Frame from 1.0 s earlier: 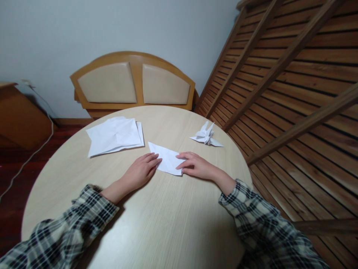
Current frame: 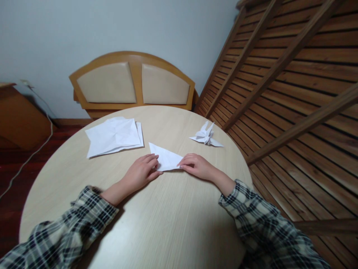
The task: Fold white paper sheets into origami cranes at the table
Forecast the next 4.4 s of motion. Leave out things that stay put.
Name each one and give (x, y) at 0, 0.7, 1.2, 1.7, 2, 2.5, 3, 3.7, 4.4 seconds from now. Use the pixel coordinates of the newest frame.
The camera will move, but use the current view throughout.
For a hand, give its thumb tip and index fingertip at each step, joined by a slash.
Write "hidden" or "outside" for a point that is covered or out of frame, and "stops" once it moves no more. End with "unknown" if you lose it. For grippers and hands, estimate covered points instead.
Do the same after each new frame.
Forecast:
left hand: (161, 173)/(157, 169) (162, 171)/(157, 170) (161, 169)/(158, 168) (160, 168)/(158, 168) (160, 167)/(158, 167) (160, 167)/(158, 167) (159, 166)/(159, 167) (158, 166)/(159, 164) (157, 169)/(166, 162)
right hand: (179, 167)/(177, 169) (182, 160)/(177, 164) (181, 163)/(180, 164) (183, 159)/(179, 158) (183, 158)/(178, 157) (183, 157)/(182, 160) (183, 157)/(183, 160) stops

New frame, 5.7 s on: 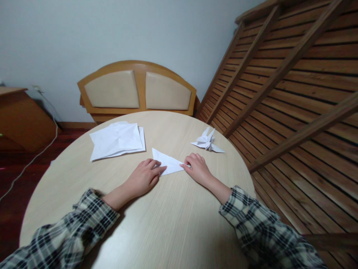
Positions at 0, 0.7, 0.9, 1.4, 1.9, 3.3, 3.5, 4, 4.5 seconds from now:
right hand: (181, 165)/(186, 166) (173, 178)/(167, 173) (168, 189)/(164, 175) (167, 187)/(163, 174) (165, 197)/(165, 174) (170, 197)/(166, 176) (170, 198)/(166, 177) (181, 167)/(180, 162) (180, 168)/(181, 167)

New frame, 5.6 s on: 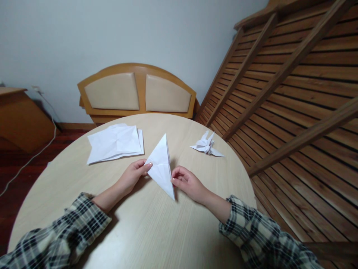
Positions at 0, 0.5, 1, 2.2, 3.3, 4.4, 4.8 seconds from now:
folded white origami paper: (161, 167) (163, 177) (163, 179) (170, 181) (175, 166) (162, 171) (162, 172)
left hand: (153, 165)/(152, 169) (156, 170)/(156, 175) (158, 172)/(158, 176) (163, 172)/(160, 176) (167, 177)/(168, 159) (162, 169)/(166, 163) (161, 167)/(166, 164)
right hand: (169, 180)/(173, 178) (171, 177)/(171, 179) (169, 180)/(168, 177) (168, 184)/(165, 181) (171, 171)/(169, 157) (178, 177)/(167, 156) (178, 176)/(165, 160)

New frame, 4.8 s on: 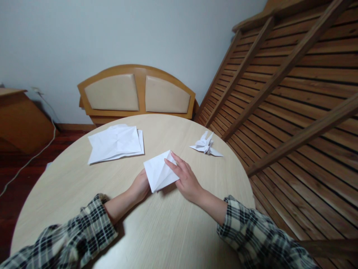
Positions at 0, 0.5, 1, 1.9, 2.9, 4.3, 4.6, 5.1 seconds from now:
folded white origami paper: (162, 171) (162, 172) (163, 172) (164, 174) (167, 178) (170, 177) (168, 174) (167, 168)
left hand: (162, 166)/(166, 163) (161, 165)/(167, 161) (157, 164)/(165, 163) (164, 168)/(166, 165) (166, 172)/(166, 172) (158, 163)/(162, 171) (155, 161)/(161, 167) (160, 164)/(164, 164)
right hand: (178, 176)/(165, 159) (178, 176)/(162, 164) (179, 178)/(162, 168) (177, 180)/(162, 171) (179, 167)/(170, 159) (181, 160)/(171, 163) stops

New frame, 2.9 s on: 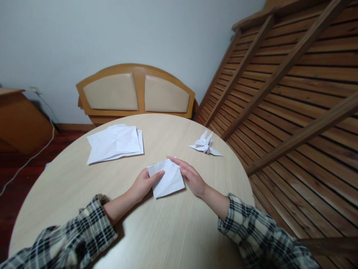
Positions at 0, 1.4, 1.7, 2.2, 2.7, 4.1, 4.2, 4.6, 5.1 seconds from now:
folded white origami paper: (167, 178) (169, 177) (168, 174) (166, 168) (166, 166) (166, 159) (166, 158) stops
left hand: (166, 172)/(166, 172) (157, 163)/(162, 171) (155, 161)/(161, 167) (160, 164)/(164, 164) (165, 168)/(167, 171) (165, 170)/(165, 170) (165, 169)/(164, 169) (164, 168)/(162, 169) (161, 167)/(159, 170)
right hand: (179, 167)/(170, 158) (181, 160)/(171, 163) (181, 161)/(171, 162) (182, 160)/(172, 162) stops

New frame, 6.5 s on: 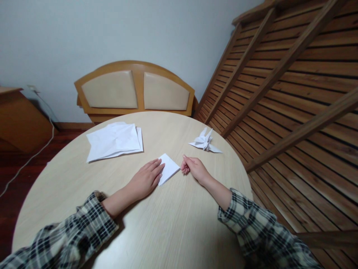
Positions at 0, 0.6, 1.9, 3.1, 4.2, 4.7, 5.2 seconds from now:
folded white origami paper: (165, 169) (165, 169) (168, 173) (169, 176) (169, 176) (165, 170) (164, 170)
left hand: (161, 175)/(165, 166) (161, 175)/(166, 166) (161, 180)/(169, 174) (164, 186)/(166, 177) (162, 186)/(172, 177) (160, 179)/(167, 170) (159, 179)/(166, 169)
right hand: (182, 154)/(181, 169) (179, 165)/(177, 169) (178, 171)/(174, 171) (173, 169)/(176, 169) (173, 169)/(175, 168) (177, 165)/(172, 164) (170, 175)/(164, 166)

